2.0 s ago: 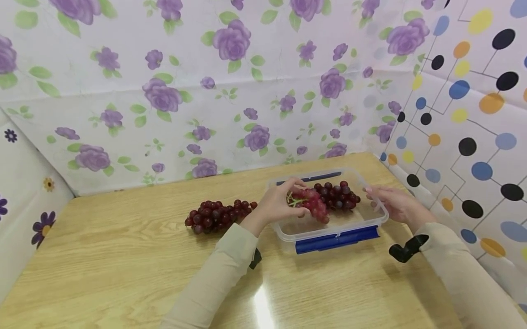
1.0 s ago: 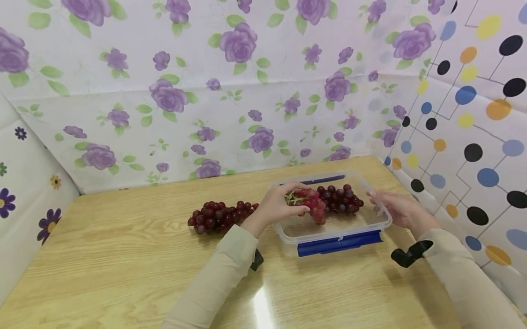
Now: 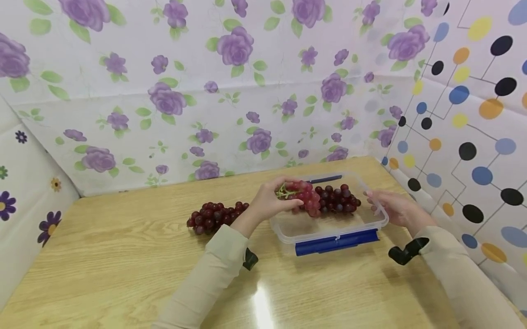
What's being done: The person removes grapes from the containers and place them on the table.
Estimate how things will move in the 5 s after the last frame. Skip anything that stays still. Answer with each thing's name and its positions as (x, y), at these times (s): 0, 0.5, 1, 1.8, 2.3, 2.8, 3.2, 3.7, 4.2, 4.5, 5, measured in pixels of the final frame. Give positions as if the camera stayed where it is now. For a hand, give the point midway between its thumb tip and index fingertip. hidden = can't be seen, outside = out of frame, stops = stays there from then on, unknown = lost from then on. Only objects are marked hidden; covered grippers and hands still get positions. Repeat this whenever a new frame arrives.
light red grape bunch with green stem: (306, 196) (302, 197) (290, 197) (273, 203) (267, 207) (258, 213) (255, 217) (249, 212) (239, 212) (237, 220) (245, 230)
left hand: (298, 191) (293, 191) (282, 192) (266, 198) (258, 203) (248, 210) (244, 215) (238, 212) (230, 211) (231, 218) (239, 226)

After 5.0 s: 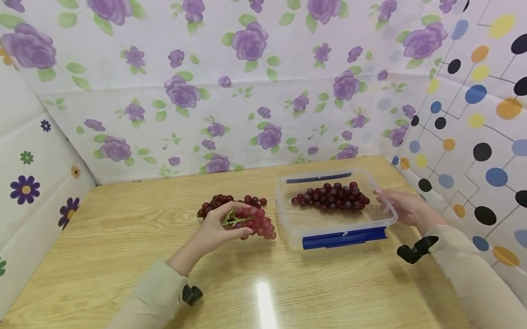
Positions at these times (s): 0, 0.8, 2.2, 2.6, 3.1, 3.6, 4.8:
light red grape bunch with green stem: (254, 222) (259, 230) (243, 240) (243, 243) (242, 243) (238, 240) (239, 238)
left hand: (249, 218) (249, 226) (229, 238) (228, 242) (225, 244) (222, 241) (235, 220)

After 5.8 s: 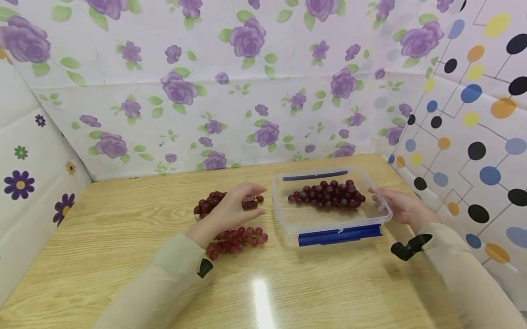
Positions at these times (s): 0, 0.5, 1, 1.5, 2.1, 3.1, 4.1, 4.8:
left hand: (263, 200) (279, 196) (293, 191) (302, 189) (307, 191) (313, 194) (308, 195) (305, 201)

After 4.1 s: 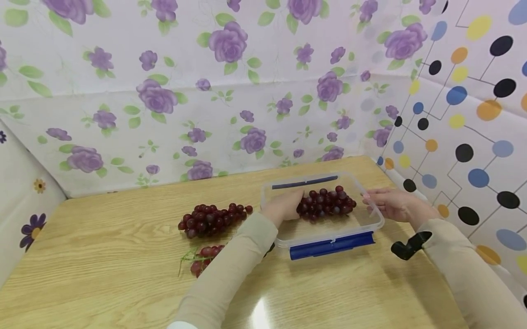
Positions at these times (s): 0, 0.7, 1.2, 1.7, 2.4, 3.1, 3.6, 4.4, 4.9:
left hand: (298, 202) (296, 208) (297, 209) (299, 208) (304, 205) (304, 198) stops

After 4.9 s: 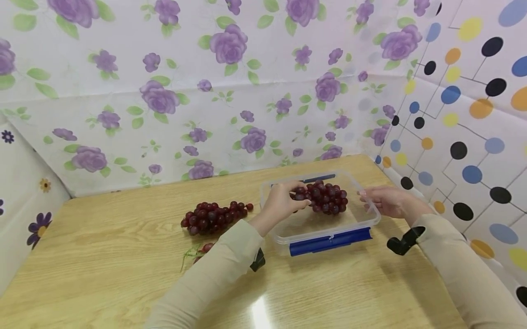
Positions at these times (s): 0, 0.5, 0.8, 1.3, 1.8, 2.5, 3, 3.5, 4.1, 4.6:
dark purple grape bunch: (319, 197) (315, 197) (313, 196) (311, 192) (303, 192) (286, 187) (267, 177) (242, 170) (213, 170) (193, 172)
left hand: (305, 194) (300, 193) (298, 192) (295, 189) (287, 188) (270, 182) (247, 172) (220, 166) (185, 169) (167, 176)

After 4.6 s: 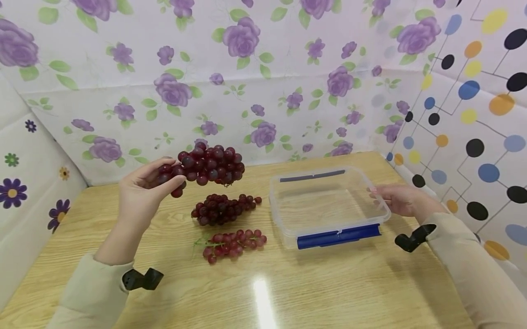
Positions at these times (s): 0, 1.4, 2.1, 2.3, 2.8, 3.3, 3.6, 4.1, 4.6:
dark purple grape bunch: (205, 164) (172, 187) (166, 193) (168, 193) (174, 199) (174, 207) (174, 212) (176, 222) (175, 231)
left hand: (180, 167) (151, 191) (151, 197) (153, 195) (158, 202) (159, 211) (161, 217) (167, 230) (167, 243)

